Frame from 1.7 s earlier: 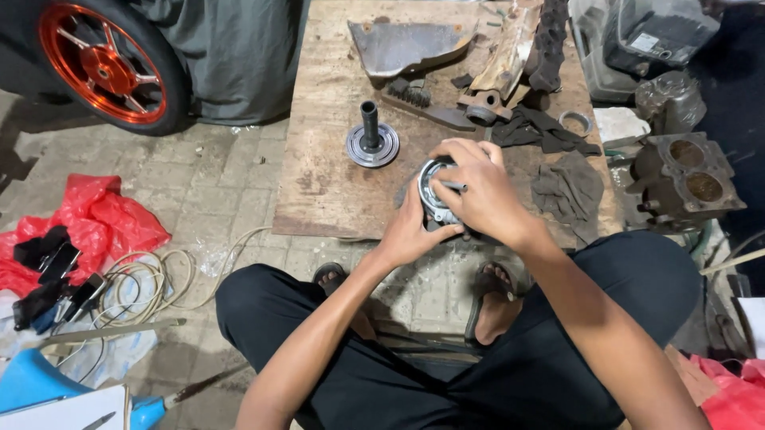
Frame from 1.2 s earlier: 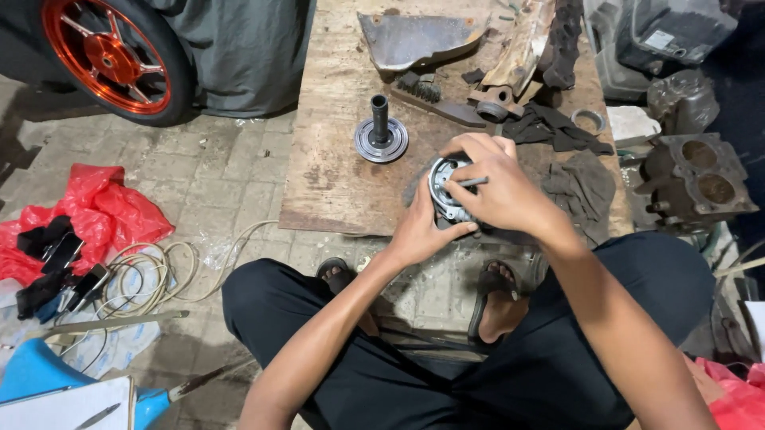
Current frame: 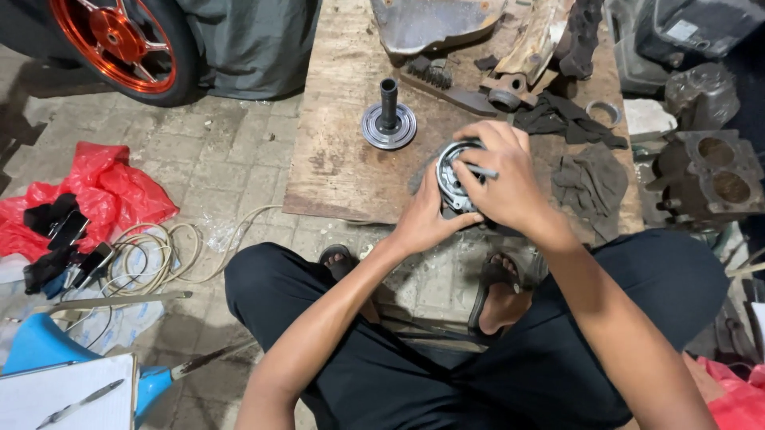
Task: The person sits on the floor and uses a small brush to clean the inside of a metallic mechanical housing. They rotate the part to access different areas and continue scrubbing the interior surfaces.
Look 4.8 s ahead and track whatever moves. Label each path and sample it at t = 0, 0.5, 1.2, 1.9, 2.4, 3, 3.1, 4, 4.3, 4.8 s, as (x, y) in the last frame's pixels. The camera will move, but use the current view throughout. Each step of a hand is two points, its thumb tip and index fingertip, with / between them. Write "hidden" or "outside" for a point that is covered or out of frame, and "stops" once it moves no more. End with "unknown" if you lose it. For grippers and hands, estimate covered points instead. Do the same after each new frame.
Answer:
thin metal brush tool: (480, 171) (478, 171) (477, 169) (472, 165) (476, 163) (474, 164) (478, 162) (505, 160) (499, 159) (491, 135)
right hand: (456, 164)/(462, 169) (454, 167)/(459, 170) (455, 169)/(459, 169) (454, 158)/(457, 163) (454, 160)/(458, 163) (452, 162)/(456, 165) (457, 157)/(462, 164) (475, 150)/(472, 152) (476, 146)/(469, 155) (477, 127)/(461, 142)

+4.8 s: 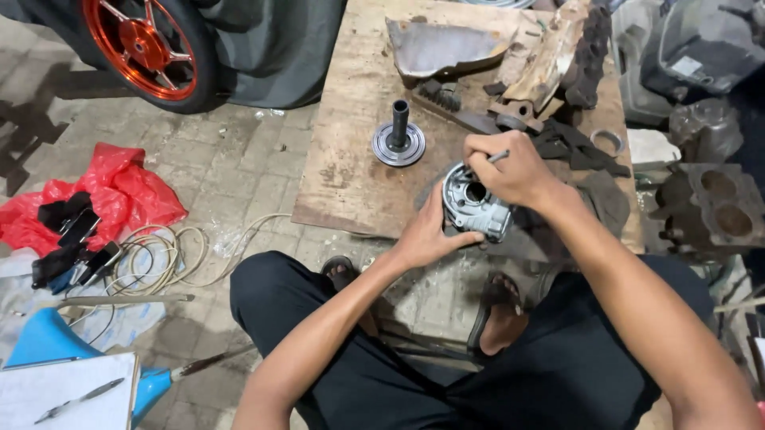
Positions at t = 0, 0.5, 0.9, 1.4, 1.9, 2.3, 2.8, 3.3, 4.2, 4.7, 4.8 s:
thin metal brush tool: (496, 158) (483, 177) (474, 190) (477, 186) (527, 175) (495, 181) stops
right hand: (482, 150)/(466, 163) (445, 180)/(448, 177) (455, 179)/(449, 179) (458, 168)/(455, 174) (509, 156)/(493, 167) (473, 170)/(475, 170) (483, 169)/(476, 179) (484, 179)/(489, 191) (480, 172)/(486, 189) (475, 169)/(472, 185) (478, 175)/(473, 184)

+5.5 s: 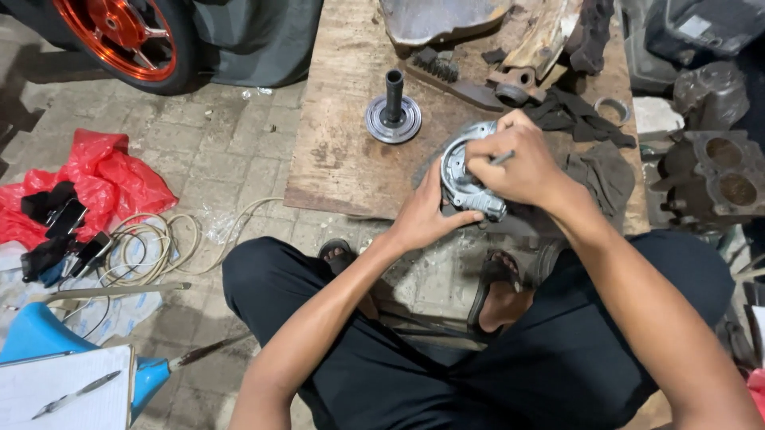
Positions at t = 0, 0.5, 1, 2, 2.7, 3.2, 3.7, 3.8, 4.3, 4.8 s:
thin metal brush tool: (500, 159) (493, 159) (497, 159) (491, 157) (491, 159) (485, 159) (495, 160) (493, 161) (494, 159) (526, 143)
right hand: (478, 157)/(475, 164) (475, 144)/(471, 163) (477, 154)/(470, 163) (469, 154)/(468, 162) (469, 157)/(475, 167) (462, 148)/(459, 156) (471, 162)/(478, 171) (469, 153)/(474, 168) (472, 159)/(479, 170) (523, 106)/(491, 134)

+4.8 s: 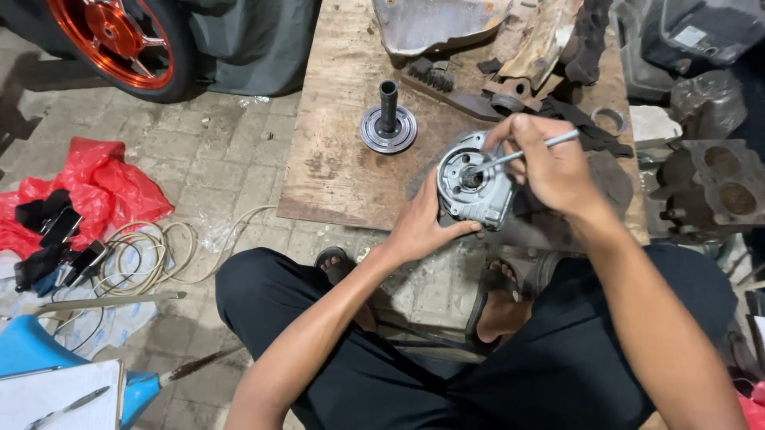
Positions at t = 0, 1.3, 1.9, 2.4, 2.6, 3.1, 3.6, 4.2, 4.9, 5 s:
thin metal brush tool: (524, 153) (439, 165) (452, 164) (503, 163) (500, 168) (500, 163) (497, 165) (488, 159) (484, 162) (477, 156)
left hand: (483, 221)/(447, 156) (477, 221)/(445, 179) (479, 221)/(445, 162) stops
right hand: (521, 116)/(488, 144) (430, 170)/(445, 173) (436, 156)/(441, 161) (474, 165)/(473, 156) (471, 173)/(480, 172) (470, 166)/(482, 181) (468, 177)/(484, 189) (464, 158)/(479, 167) (466, 163)/(481, 167) (464, 152)/(483, 163)

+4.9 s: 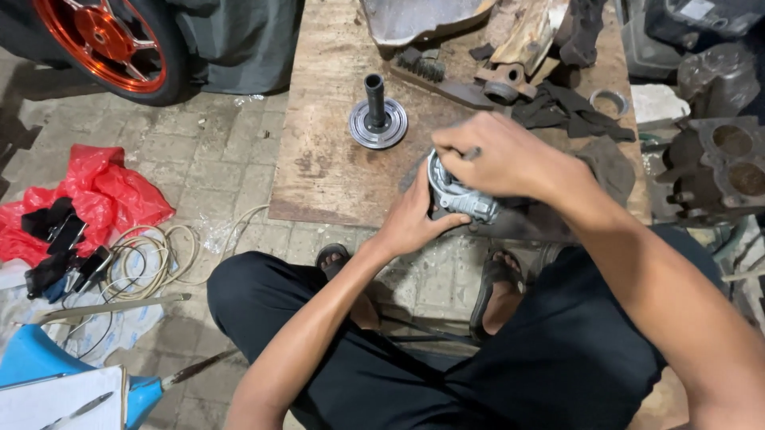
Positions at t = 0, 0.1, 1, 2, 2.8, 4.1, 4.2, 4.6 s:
thin metal brush tool: (471, 154) (463, 149) (457, 146) (450, 144) (450, 139) (450, 139) (450, 142) (450, 149)
right hand: (453, 157)/(468, 160) (449, 145)/(470, 155) (443, 130)/(456, 158) (435, 147)/(446, 157) (441, 142)/(458, 158) (436, 144)/(452, 159) (437, 142)/(453, 157) (442, 153)/(457, 162)

